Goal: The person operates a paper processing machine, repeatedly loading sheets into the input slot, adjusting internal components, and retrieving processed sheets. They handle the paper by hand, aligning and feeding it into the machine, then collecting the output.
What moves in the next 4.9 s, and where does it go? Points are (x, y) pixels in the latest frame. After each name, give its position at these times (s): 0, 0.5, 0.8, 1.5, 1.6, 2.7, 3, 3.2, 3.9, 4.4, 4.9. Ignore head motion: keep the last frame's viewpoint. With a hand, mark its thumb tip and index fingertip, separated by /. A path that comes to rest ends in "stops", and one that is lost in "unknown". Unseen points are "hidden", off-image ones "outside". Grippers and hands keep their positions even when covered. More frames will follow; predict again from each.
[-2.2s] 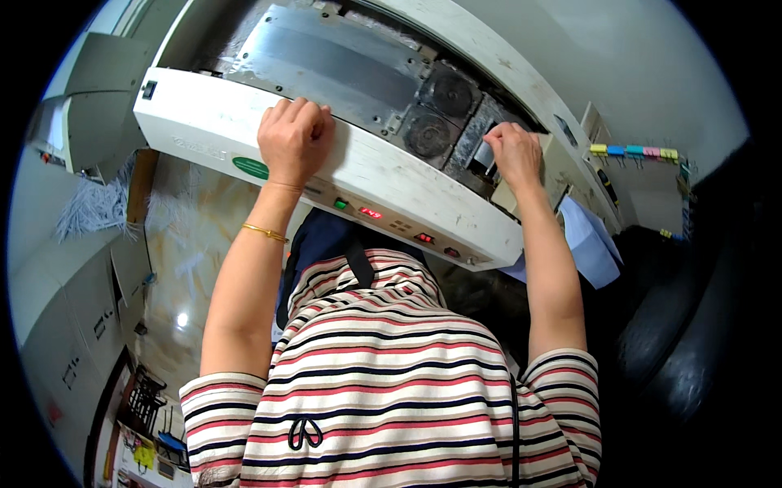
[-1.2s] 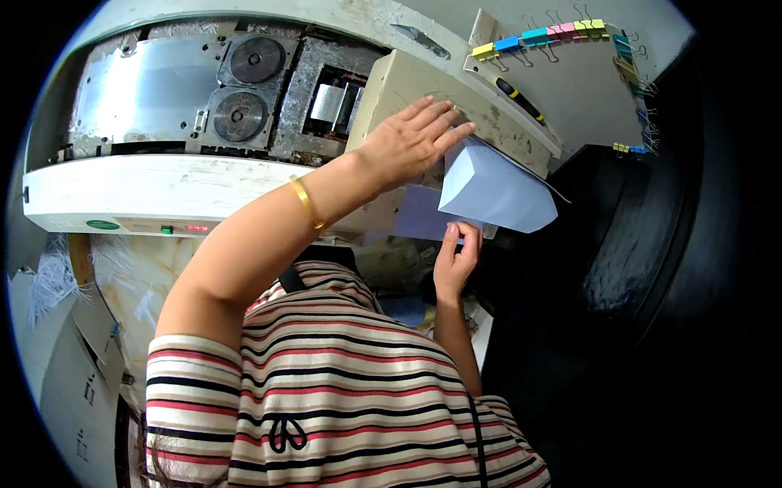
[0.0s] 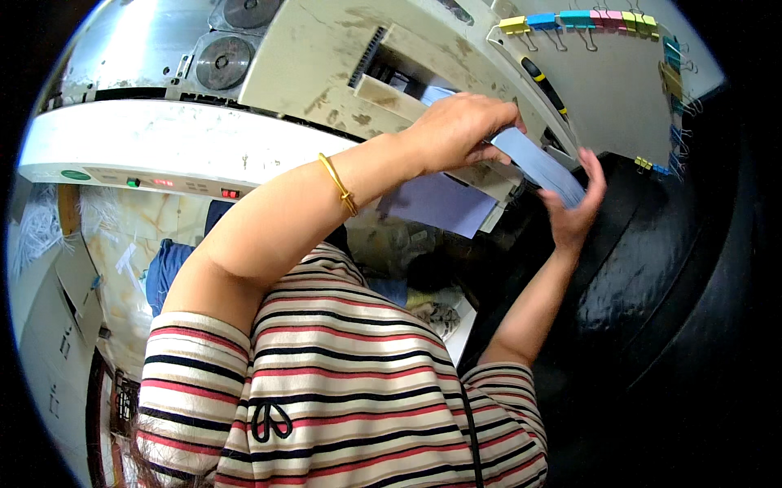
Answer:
thick book with lavender cover: (535, 168) (510, 136) (502, 133) (507, 151) (522, 182) (502, 302) (481, 271) (545, 75) hidden (56, 122) hidden
left hand: (507, 163)/(517, 127) (451, 100)/(471, 70) (335, 123)/(351, 97) (275, 158)/(283, 132) (319, 158)/(332, 128) (409, 119)/(427, 132) (199, 78)/(230, 82) (169, 114)/(201, 97) (55, 188)/(62, 151) (46, 231)/(43, 205) (38, 161)/(46, 142)
right hand: (553, 182)/(589, 157) (529, 167)/(539, 134) (527, 170)/(536, 132) (552, 184)/(555, 148) (565, 215)/(573, 181) (577, 333)/(610, 298) (638, 284)/(659, 227) (678, 173)/(655, 127) (663, 127)/(611, 59) (588, 74)/(523, 13) outside

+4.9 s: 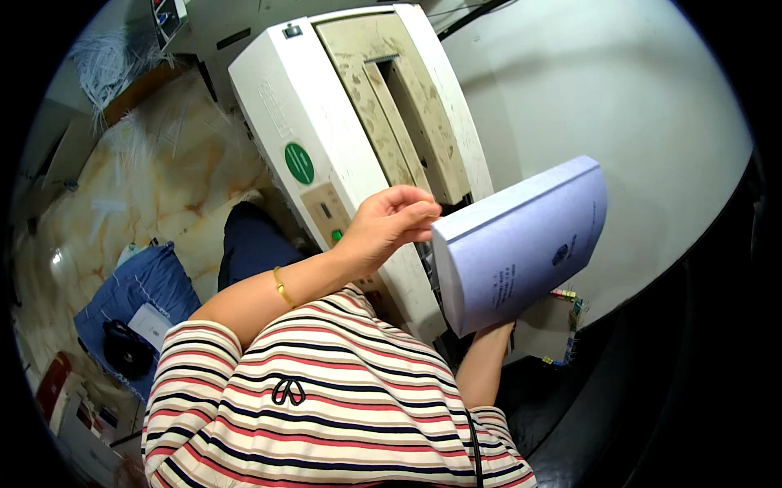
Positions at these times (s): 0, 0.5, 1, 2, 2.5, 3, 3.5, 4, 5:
thick book with lavender cover: (523, 246) (423, 125) (366, 86) (383, 108) (381, 107) (379, 99) (380, 109) stops
left hand: (427, 205)/(430, 202) (294, 163)/(297, 162) (404, 149)/(406, 142) (351, 43)/(359, 40) (355, 40)/(361, 38) (401, 154)/(409, 150) (425, 212)/(432, 209) (428, 279)/(436, 276) (431, 275)/(437, 273)
right hand: (532, 258)/(512, 236) (475, 108)/(455, 111) (482, 84)/(479, 81) (326, 88)/(365, 70) (361, 171)/(395, 147) (370, 207)/(377, 205) (452, 289)/(441, 288) (442, 297)/(443, 298) (443, 298)/(445, 298)

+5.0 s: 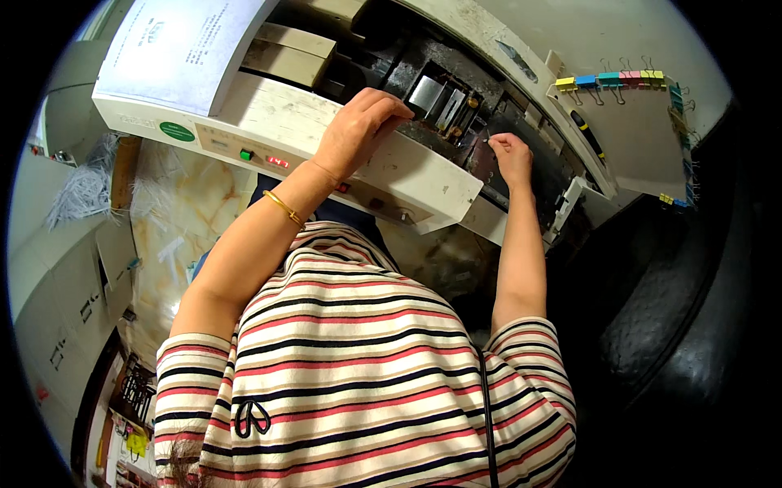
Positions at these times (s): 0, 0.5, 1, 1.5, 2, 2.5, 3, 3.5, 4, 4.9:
left hand: (401, 119)/(406, 112) (403, 119)/(406, 113) (403, 122)/(401, 114) (413, 124)/(412, 117) (400, 132)/(404, 125) (416, 135)/(411, 129) (489, 93)/(506, 106) (508, 95)/(537, 110) (580, 215)/(579, 201) (385, 140)/(364, 143)
right hand: (491, 140)/(493, 139) (488, 139)/(493, 137) (474, 101)/(483, 99) (457, 79)/(456, 77) (458, 86)/(462, 82) (491, 87)/(495, 79) (491, 114)/(495, 87) (514, 112)/(514, 99) (597, 136)/(588, 131) (455, 84)/(457, 80)

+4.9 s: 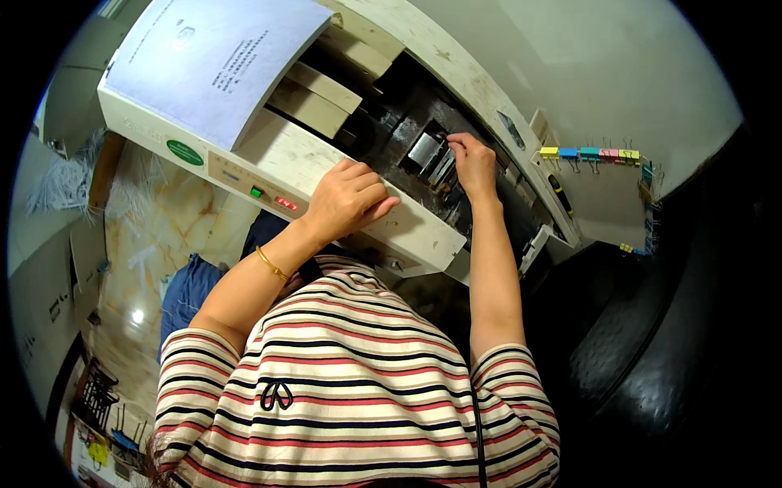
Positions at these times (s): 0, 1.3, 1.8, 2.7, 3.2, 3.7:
left hand: (390, 198)/(373, 199) (367, 177)/(353, 188) (367, 178)/(354, 189) (365, 177)/(352, 189) (364, 176)/(351, 188) (357, 176)/(347, 184)
right hand: (451, 142)/(453, 138) (527, 252)/(525, 240) (527, 251)/(530, 239) (524, 246)/(528, 237) (524, 248)/(531, 232) (522, 249)/(529, 238)

